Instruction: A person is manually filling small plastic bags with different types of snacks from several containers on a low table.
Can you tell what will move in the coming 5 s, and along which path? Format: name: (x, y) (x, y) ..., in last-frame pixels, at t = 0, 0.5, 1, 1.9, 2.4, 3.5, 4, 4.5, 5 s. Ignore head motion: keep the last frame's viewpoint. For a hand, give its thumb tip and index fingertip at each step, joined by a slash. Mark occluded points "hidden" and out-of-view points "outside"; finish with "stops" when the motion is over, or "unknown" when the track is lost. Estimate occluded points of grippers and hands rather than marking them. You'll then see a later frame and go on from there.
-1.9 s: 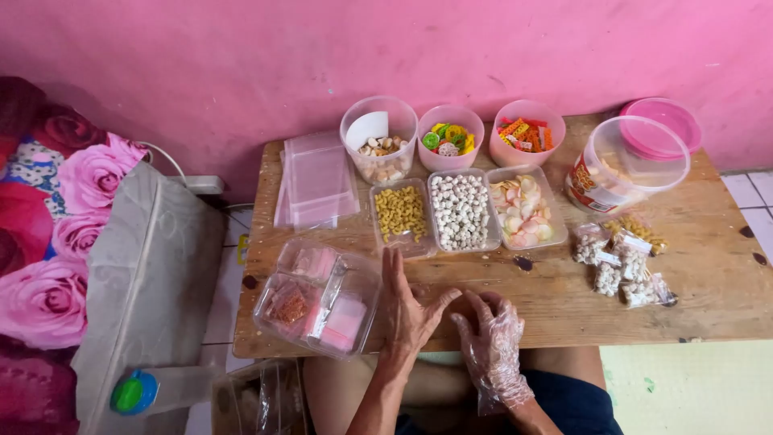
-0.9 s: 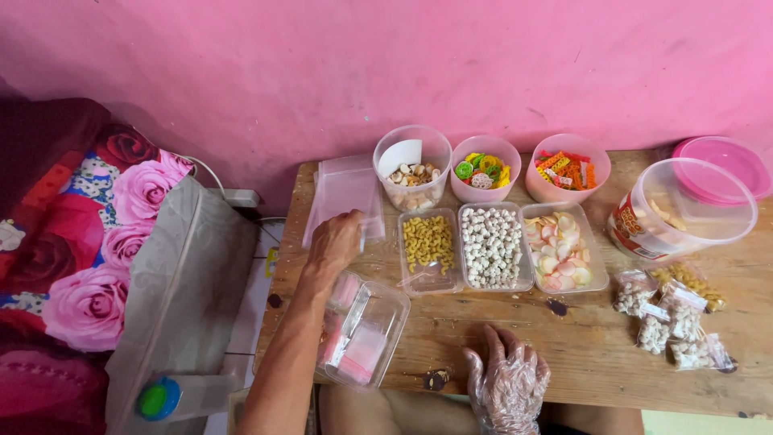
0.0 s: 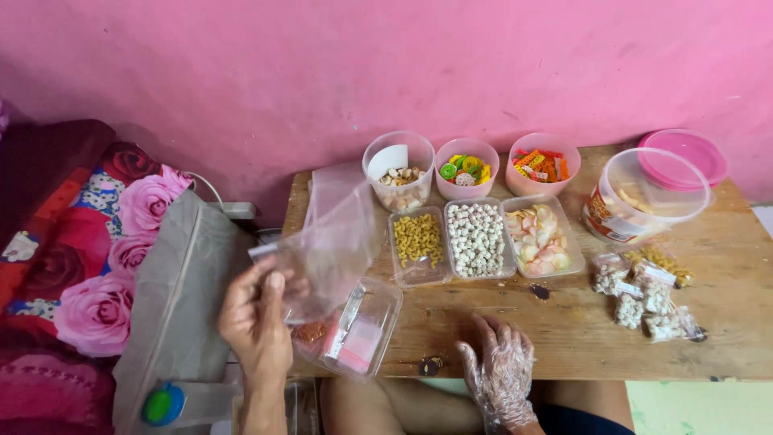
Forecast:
clear plastic zip bag: (321, 254) (432, 411) (470, 397) (505, 418) (467, 378) (466, 422) (468, 425) (481, 426) outside
left hand: (278, 280)/(271, 261) (374, 405)/(371, 388) outside/(465, 368) outside/(469, 374) outside/(472, 361) outside/(511, 414) outside/(508, 421) outside outside
right hand: (460, 345)/(477, 314) (491, 407)/(487, 402) outside outside/(543, 393) outside/(526, 417) (509, 398)/(508, 355) (506, 392)/(507, 361) (504, 417)/(514, 400) outside

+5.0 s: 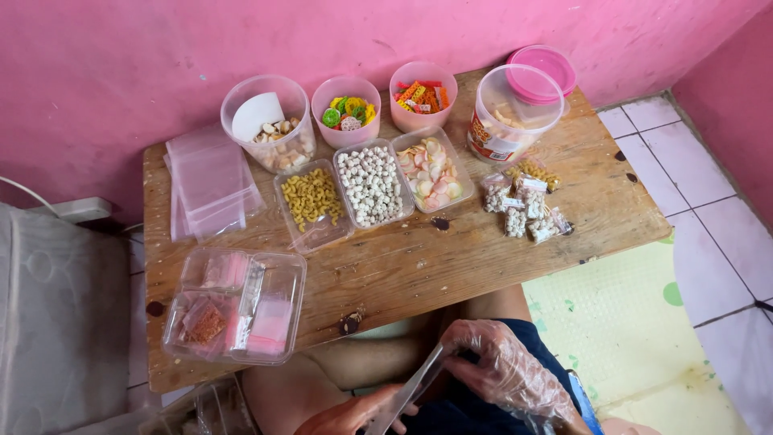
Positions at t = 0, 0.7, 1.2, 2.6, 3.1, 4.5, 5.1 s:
clear plastic zip bag: (411, 389) (360, 324) (321, 313) (326, 314) (324, 314) (400, 307) (378, 323)
left hand: (393, 428)/(408, 394) (343, 364)/(388, 294) (300, 354)/(330, 266) (304, 358)/(332, 272) (306, 359)/(331, 268) (397, 403)/(357, 309) (373, 375)/(389, 292)
right hand: (448, 368)/(447, 363) (452, 350)/(457, 321) (418, 360)/(412, 349) (416, 336)/(402, 337) (413, 337)/(409, 343) (425, 361)/(423, 351) (411, 372)/(428, 363)

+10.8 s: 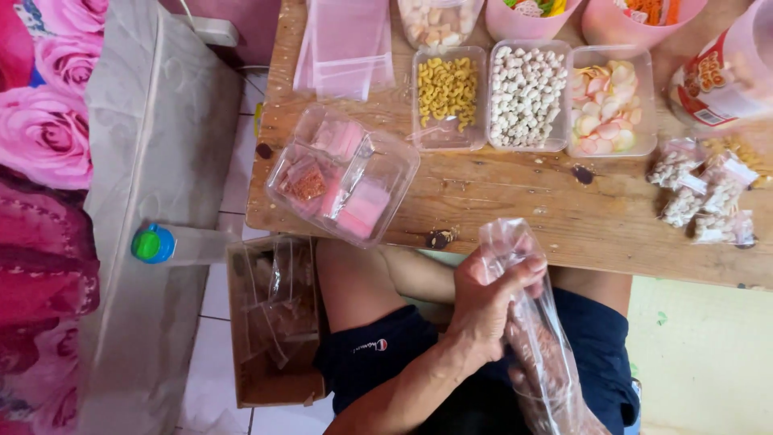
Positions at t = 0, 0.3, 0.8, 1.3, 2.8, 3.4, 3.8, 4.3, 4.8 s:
clear plastic zip bag: (529, 314) (462, 289) (536, 382) (415, 287) (491, 284) (503, 292) (515, 273) (452, 209) (462, 212)
left hand: (539, 268)/(530, 250) (501, 326)/(439, 214) (579, 413)/(559, 309) (438, 295)/(371, 235) (488, 273)/(524, 274) (511, 292)/(523, 283) (518, 294)/(497, 218) (490, 254)/(445, 180) (482, 248)/(445, 185)
right hand: (510, 433)/(493, 393) (496, 431)/(542, 353) (491, 388)/(531, 307) (624, 311)/(572, 265) (551, 322)/(568, 316) (552, 330)/(559, 304) (557, 312)/(557, 294) (537, 231)/(542, 216) (460, 55)/(458, 30)

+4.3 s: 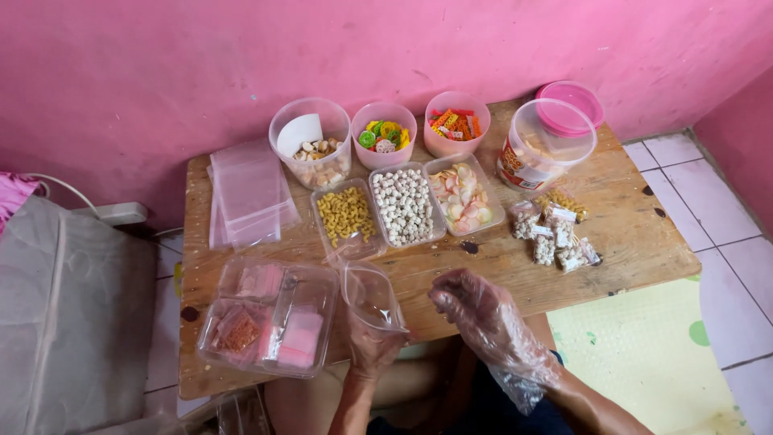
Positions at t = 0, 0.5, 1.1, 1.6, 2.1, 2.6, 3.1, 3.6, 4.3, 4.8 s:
clear plastic zip bag: (372, 302) (381, 303) (369, 298) (365, 300) (380, 304) (394, 306) stops
clear round tub of beige snacks: (312, 143) (312, 143) (334, 118) (483, 280) (471, 272) stops
left hand: (415, 332)/(360, 278) (406, 328)/(361, 283) (401, 318)/(342, 276) (406, 322)/(357, 282) (418, 343)/(366, 281) (419, 344)/(373, 277) (419, 341)/(375, 275) (423, 338)/(373, 277) (431, 341)/(379, 275) (428, 343)/(377, 276)
right hand: (435, 303)/(436, 289) (341, 184)/(335, 168) (360, 168)/(357, 164) (503, 335)/(492, 325) (468, 262)/(466, 268) (472, 255)/(465, 262) (464, 255)/(458, 251) (465, 254)/(462, 247) (457, 295)/(462, 285) (472, 270)/(472, 269)

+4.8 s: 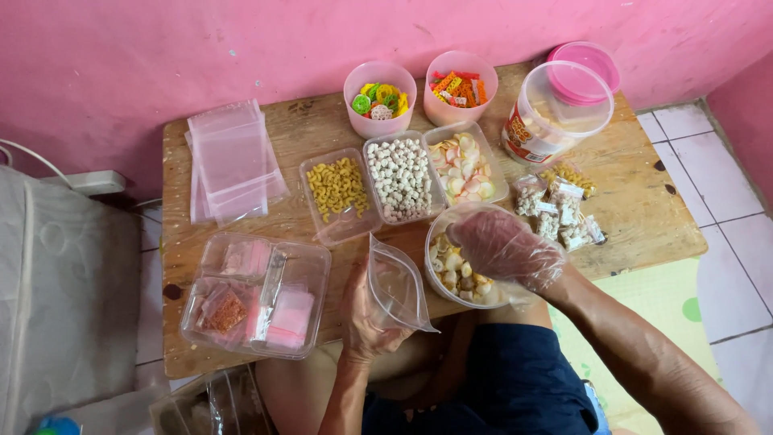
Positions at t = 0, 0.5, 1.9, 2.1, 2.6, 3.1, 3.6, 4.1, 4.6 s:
right hand: (472, 248)/(471, 246) (471, 250)/(470, 251) (463, 235)/(457, 244) (444, 248)/(444, 240) (456, 266)/(455, 259) (468, 265)/(472, 264) (426, 248)/(420, 239) (453, 277)/(447, 278) (455, 267)/(452, 278)

